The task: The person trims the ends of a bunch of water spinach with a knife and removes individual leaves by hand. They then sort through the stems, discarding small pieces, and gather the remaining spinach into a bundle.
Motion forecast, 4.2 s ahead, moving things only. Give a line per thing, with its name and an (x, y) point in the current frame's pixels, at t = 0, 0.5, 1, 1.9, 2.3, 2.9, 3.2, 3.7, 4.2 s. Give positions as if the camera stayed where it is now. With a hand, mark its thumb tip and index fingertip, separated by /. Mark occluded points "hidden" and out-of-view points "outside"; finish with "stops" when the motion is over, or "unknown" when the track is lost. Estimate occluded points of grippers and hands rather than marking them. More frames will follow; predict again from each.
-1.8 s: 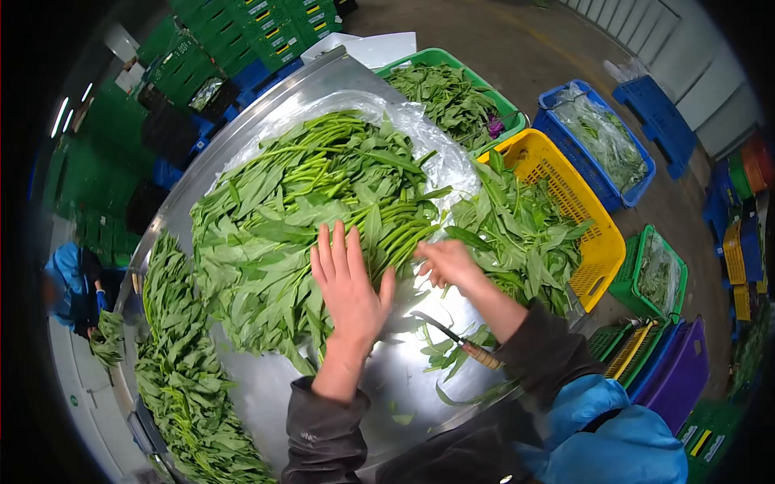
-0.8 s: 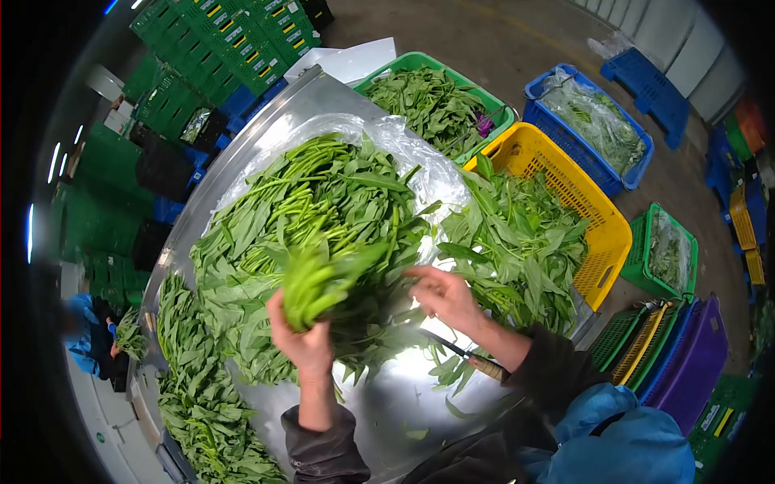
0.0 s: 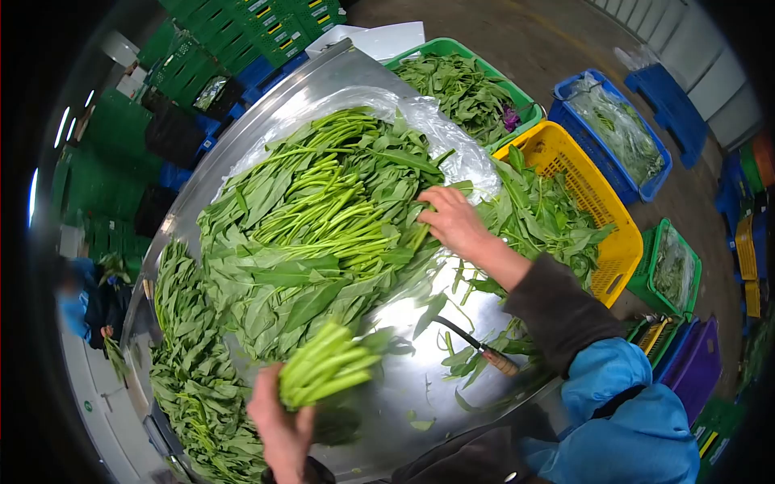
bunch of water spinach: (317, 381) (392, 374) (246, 437) (312, 423) (313, 442) (316, 468) (314, 469) (311, 455) (320, 451)
handful of water spinach: hidden hidden (298, 271) (279, 275) (266, 285) (259, 293) (252, 293) (203, 283) (249, 412)
left hand: (310, 395)/(285, 369) (415, 387)/(402, 364) (267, 432)/(246, 413) (336, 437)/(318, 416) (327, 452)/(317, 438) (329, 472)/(324, 460) (329, 474)/(324, 463) (335, 451)/(332, 442) (342, 437)/(337, 425)
right hand: (434, 227)/(423, 220) (450, 366)/(434, 350) (388, 272)/(377, 252) (353, 261)/(327, 237) (331, 269)/(314, 239) (334, 263)/(325, 235) (340, 271)/(326, 241) (306, 272)/(296, 250) (321, 410)/(314, 396)

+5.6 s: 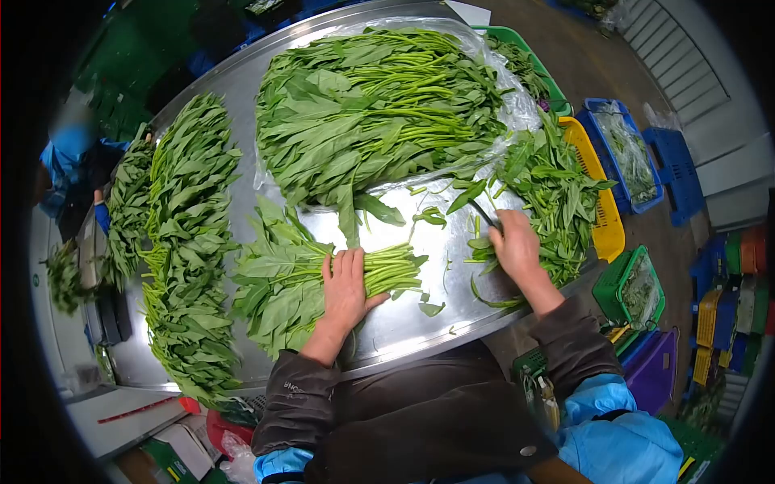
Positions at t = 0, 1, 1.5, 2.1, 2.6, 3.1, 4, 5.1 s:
bunch of water spinach: (321, 278) (304, 284) (302, 283) (295, 293) (298, 300) (293, 305) (302, 297) (303, 300)
curved knife with wooden handle: (492, 223) (415, 278) (395, 276) (447, 298) (437, 249) (442, 255) stops
left hand: (385, 297)/(360, 250) (361, 274)/(332, 247) (361, 274)/(335, 253) (362, 274)/(332, 249) (235, 260)/(252, 254) (266, 302)/(229, 270) (329, 306)/(296, 277) (339, 310)/(311, 279)
right hand: (488, 233)/(494, 216) (413, 312)/(408, 298) (385, 298)/(396, 286) (439, 317)/(447, 302) (417, 289)/(416, 272) (426, 233)/(434, 216) (376, 218)/(380, 205) (354, 299)/(359, 306)

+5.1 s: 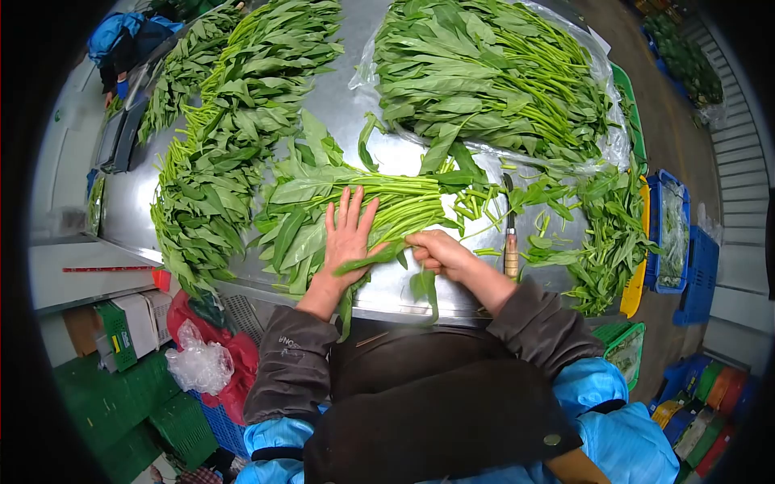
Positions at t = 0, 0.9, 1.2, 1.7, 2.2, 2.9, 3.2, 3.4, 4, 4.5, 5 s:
bunch of water spinach: (351, 218) (352, 219) (349, 220) (342, 206) (336, 203) (355, 211) (359, 217) (354, 214) (356, 212) (351, 211) (357, 218)
left hand: (386, 243)/(375, 199) (330, 158)/(330, 144) (322, 192)/(319, 180) (322, 259)/(327, 238) (385, 255)/(367, 214) (325, 160)/(325, 143) (335, 228)/(311, 195) (344, 279)/(318, 212) (322, 246)/(318, 206) (288, 229)/(310, 185) (284, 234)/(312, 196)
right hand: (411, 238)/(413, 248) (380, 276)/(378, 281) (376, 284)/(378, 281) (355, 236)/(356, 232) (377, 199)/(374, 195) (376, 269)/(376, 283) (347, 259)/(346, 269) (338, 231)/(334, 240) (461, 237)/(454, 233) (490, 267)/(485, 259) (495, 223)/(491, 195)

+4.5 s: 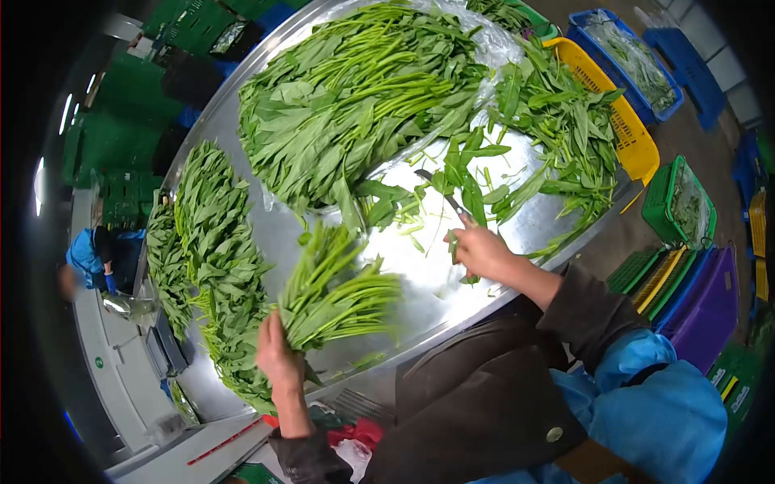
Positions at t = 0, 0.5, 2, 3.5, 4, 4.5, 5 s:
bunch of water spinach: (325, 300) (324, 306) (343, 333) (345, 341) (349, 345) (351, 339) (336, 332)
left hand: (290, 345)/(277, 311) (282, 353)/(274, 323) (296, 353)/(297, 337) (294, 365)/(290, 349) (292, 372)/(290, 366) (289, 371)/(275, 359) (293, 366)/(263, 349)
right hand: (459, 258)/(452, 253) (395, 245)/(386, 220) (373, 289)/(375, 276) (360, 294)/(340, 278) (365, 286)/(363, 267) (355, 275)/(358, 279) (384, 215)/(375, 209)

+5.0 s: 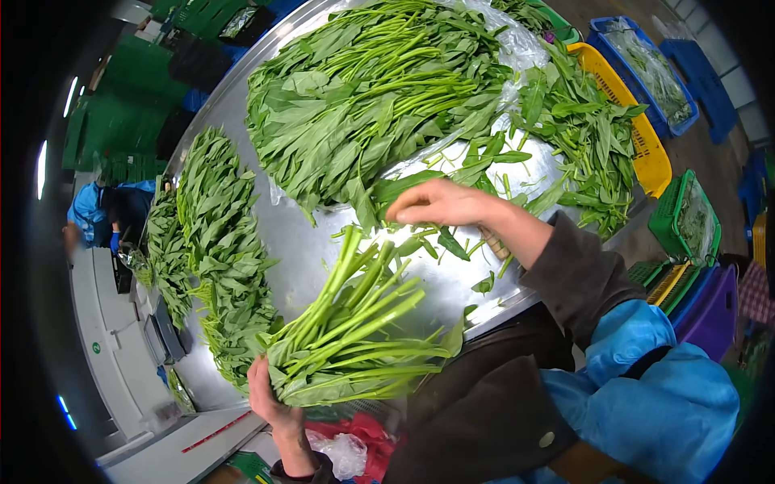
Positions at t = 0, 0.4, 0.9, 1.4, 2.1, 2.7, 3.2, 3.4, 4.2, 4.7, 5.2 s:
bunch of water spinach: (345, 339) (339, 327) (346, 331) (351, 340) (339, 326) (333, 321) (310, 318) (310, 309) (314, 321) (317, 321) (312, 328)
left hand: (300, 373)/(270, 357) (305, 359)/(270, 344) (315, 363)/(282, 345) (316, 364)/(299, 341) (324, 394)/(306, 364) (325, 384)/(307, 353) (309, 379)/(297, 359) (315, 368)/(295, 344) (301, 362)/(269, 347) (301, 366)/(268, 351) (294, 372)/(268, 356)
right hand: (403, 222)/(392, 214) (349, 297)/(348, 296) (416, 199)/(407, 206) (357, 298)/(338, 277) (388, 296)/(363, 281) (370, 261)/(352, 274) (430, 205)/(433, 173) (359, 312)/(368, 280) (366, 295)/(348, 263) (345, 281)/(334, 274) (440, 215)/(442, 197)

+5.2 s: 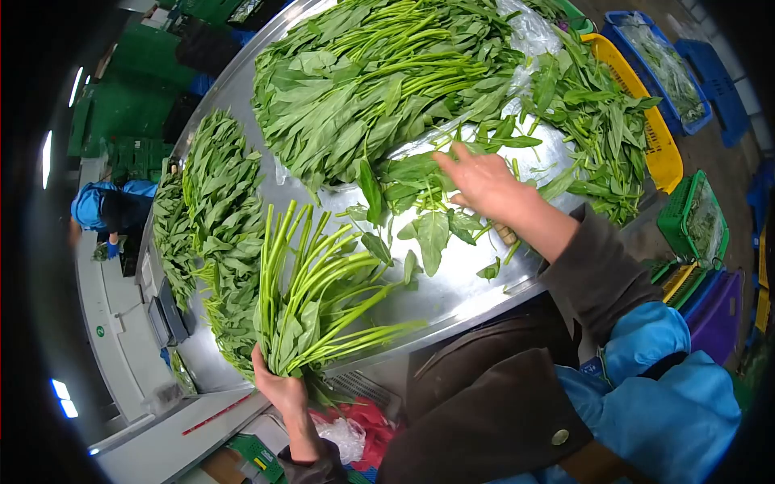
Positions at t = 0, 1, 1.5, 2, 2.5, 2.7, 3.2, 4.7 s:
bunch of water spinach: (312, 309) (318, 317) (319, 307) (319, 306) (326, 316) (315, 309) (320, 311) (332, 322)
left hand: (292, 353)/(266, 336) (298, 358)/(267, 340) (298, 349)/(267, 329) (294, 345)/(265, 325) (297, 351)/(273, 331) (288, 354)/(263, 334) (293, 355)/(267, 335) (331, 386)/(323, 362)
right hand: (446, 196)/(449, 179) (381, 242)/(386, 261) (397, 308)/(387, 297) (353, 308)/(352, 302) (447, 234)/(444, 240) (447, 203)/(447, 186) (375, 287)/(370, 269) (367, 302)/(386, 297)

